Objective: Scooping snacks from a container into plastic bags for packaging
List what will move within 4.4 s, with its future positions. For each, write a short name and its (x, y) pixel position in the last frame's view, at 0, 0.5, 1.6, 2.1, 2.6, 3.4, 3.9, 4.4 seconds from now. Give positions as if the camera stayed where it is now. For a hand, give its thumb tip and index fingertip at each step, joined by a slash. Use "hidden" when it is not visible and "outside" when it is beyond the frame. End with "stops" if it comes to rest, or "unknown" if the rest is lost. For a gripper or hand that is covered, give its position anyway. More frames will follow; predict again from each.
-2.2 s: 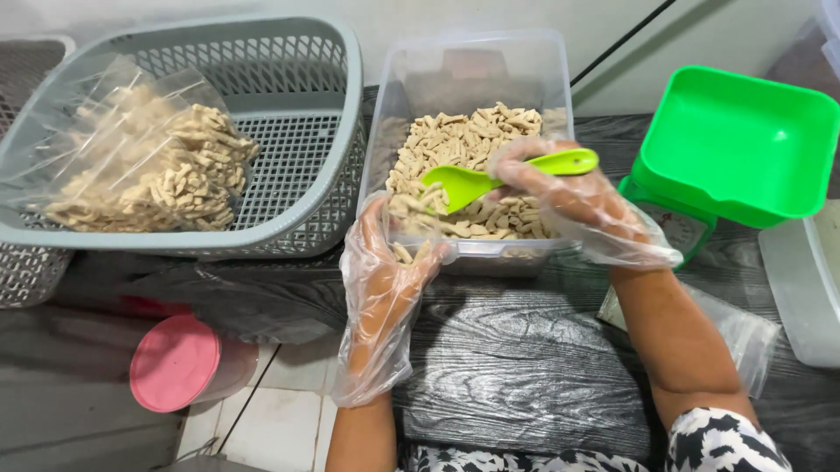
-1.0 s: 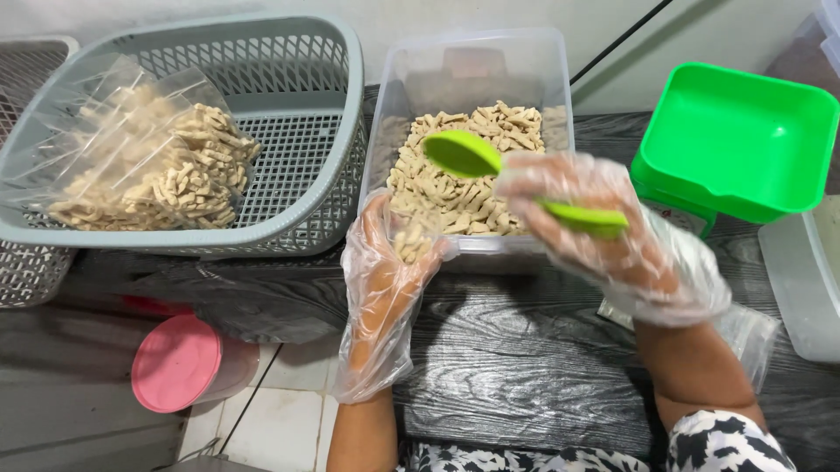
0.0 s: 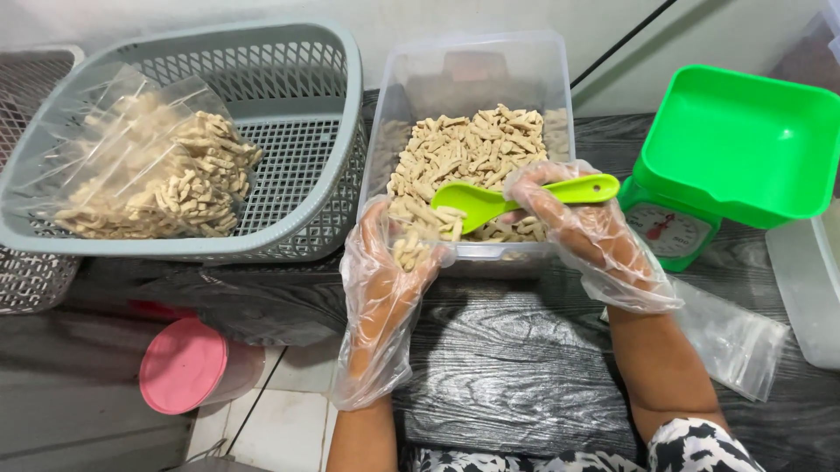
lime green plastic spoon: (517, 198) (530, 190) (491, 251) (498, 225) (521, 200) (505, 224) (510, 241) (495, 221)
left hand: (453, 256)/(386, 197) (451, 253)/(387, 197) (452, 255)/(387, 200) (445, 253)/(394, 203) (447, 256)/(392, 202) (458, 253)/(395, 198) (441, 260)/(373, 212) (441, 259)/(372, 218)
right hand: (511, 188)/(509, 199) (531, 182)/(525, 189) (523, 271)/(514, 259) (504, 222)/(487, 215) (519, 187)/(514, 200) (515, 245)/(511, 226) (522, 269)/(499, 243) (532, 208)/(492, 198)

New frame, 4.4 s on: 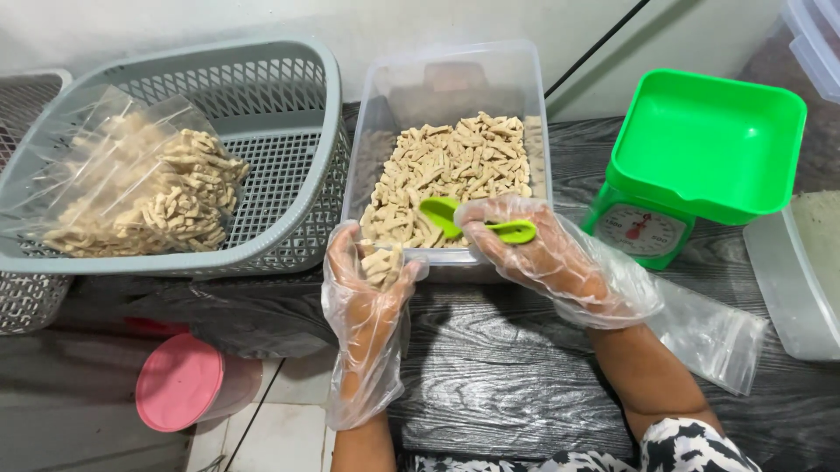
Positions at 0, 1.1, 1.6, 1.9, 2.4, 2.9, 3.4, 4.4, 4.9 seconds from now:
lime green plastic spoon: (475, 224) (503, 191) (460, 249) (463, 260) (484, 266) (509, 233) (471, 221) (499, 200) (503, 208)
small clear plastic bag of snacks: (382, 269) (386, 268) (388, 264) (387, 257) (390, 257) (403, 264) (425, 266) (394, 286) (388, 283)
left hand: (423, 263)/(354, 225) (430, 264)/(366, 220) (433, 260)/(372, 213) (413, 246)/(366, 200) (426, 264)/(376, 202) (450, 267)/(382, 214) (474, 286)/(405, 220) (435, 267)/(349, 230) (424, 271)/(347, 226)
right hand: (511, 211)/(471, 202) (527, 177)/(503, 191) (494, 275)/(463, 261) (485, 311)/(450, 283) (508, 333)/(480, 309) (505, 313)/(488, 289) (471, 292)/(464, 271) (493, 244)/(467, 208) (487, 203)/(484, 214)

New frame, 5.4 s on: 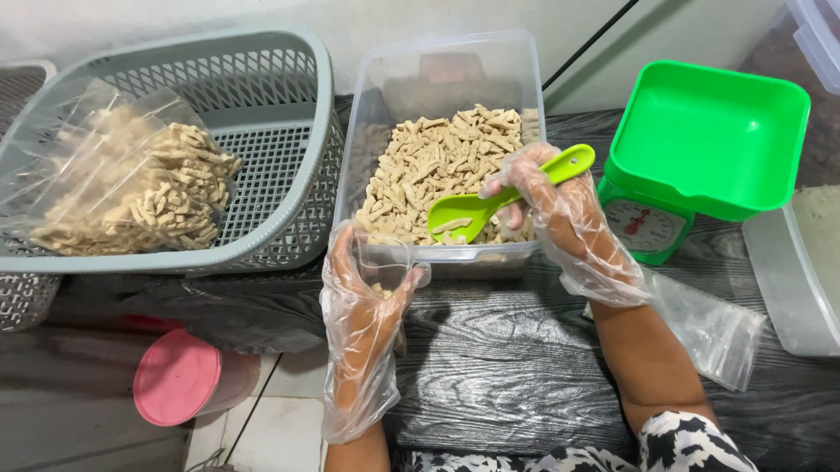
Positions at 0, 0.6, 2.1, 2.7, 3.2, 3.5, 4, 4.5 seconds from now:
lime green plastic spoon: (505, 195) (514, 187) (489, 212) (498, 190) (508, 188) (462, 250) (496, 191) (491, 205)
right hand: (506, 166)/(497, 180) (526, 158)/(523, 172) (485, 208)/(472, 219) (531, 153)/(523, 158) (563, 173)/(541, 174) (492, 290)/(477, 278) (491, 199)/(481, 197) (489, 182)/(471, 205)

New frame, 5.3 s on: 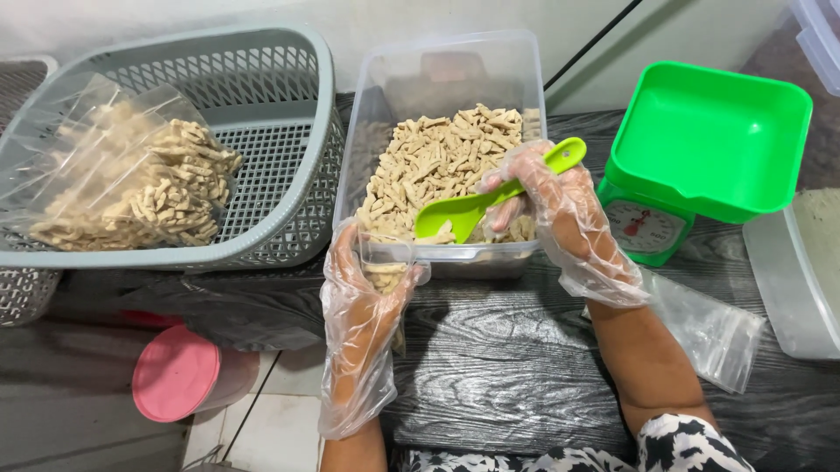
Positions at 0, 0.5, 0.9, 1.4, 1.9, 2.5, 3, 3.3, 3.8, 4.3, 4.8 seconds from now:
lime green plastic spoon: (499, 194) (513, 175) (498, 198) (496, 207) (510, 198) (513, 193) (525, 174) (507, 193) (449, 269) (522, 205) (492, 195)
small clear plastic bag of snacks: (387, 279) (386, 279) (388, 279) (387, 279) (387, 279) (387, 278) (387, 279) (387, 279) (386, 276) (374, 302) (364, 313)
left hand: (423, 268)/(354, 220) (423, 268)/(351, 219) (424, 267)/(353, 220) (426, 270)/(356, 221) (423, 269)/(356, 221) (423, 270)/(356, 221) (423, 271)/(356, 222) (425, 272)/(356, 221) (421, 272)/(356, 224) (372, 297)/(336, 236) (328, 309)/(330, 226)
right hand: (514, 161)/(508, 172) (567, 136)/(552, 149) (560, 194)/(532, 194) (495, 244)/(487, 241) (505, 180)/(492, 200) (561, 181)/(525, 159) (590, 130)/(566, 145) (585, 188)/(555, 182) (491, 311)/(499, 332) (538, 236)/(527, 225) (487, 196)/(487, 198)

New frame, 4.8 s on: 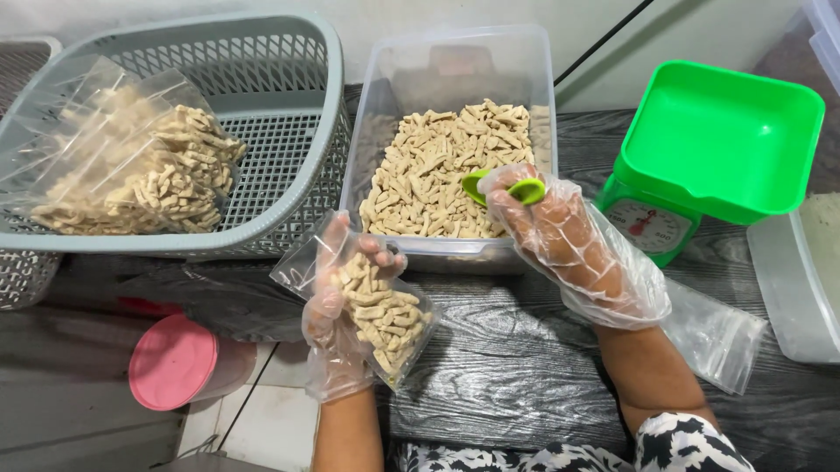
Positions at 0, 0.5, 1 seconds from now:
lime green plastic spoon: (501, 189) (487, 204) (491, 199)
small clear plastic bag of snacks: (370, 304) (373, 276) (376, 272)
left hand: (334, 299)/(337, 216) (416, 266)/(351, 219) (405, 262)/(348, 221)
right hand: (497, 190)/(497, 193) (482, 201)/(472, 203) (493, 176)/(478, 195)

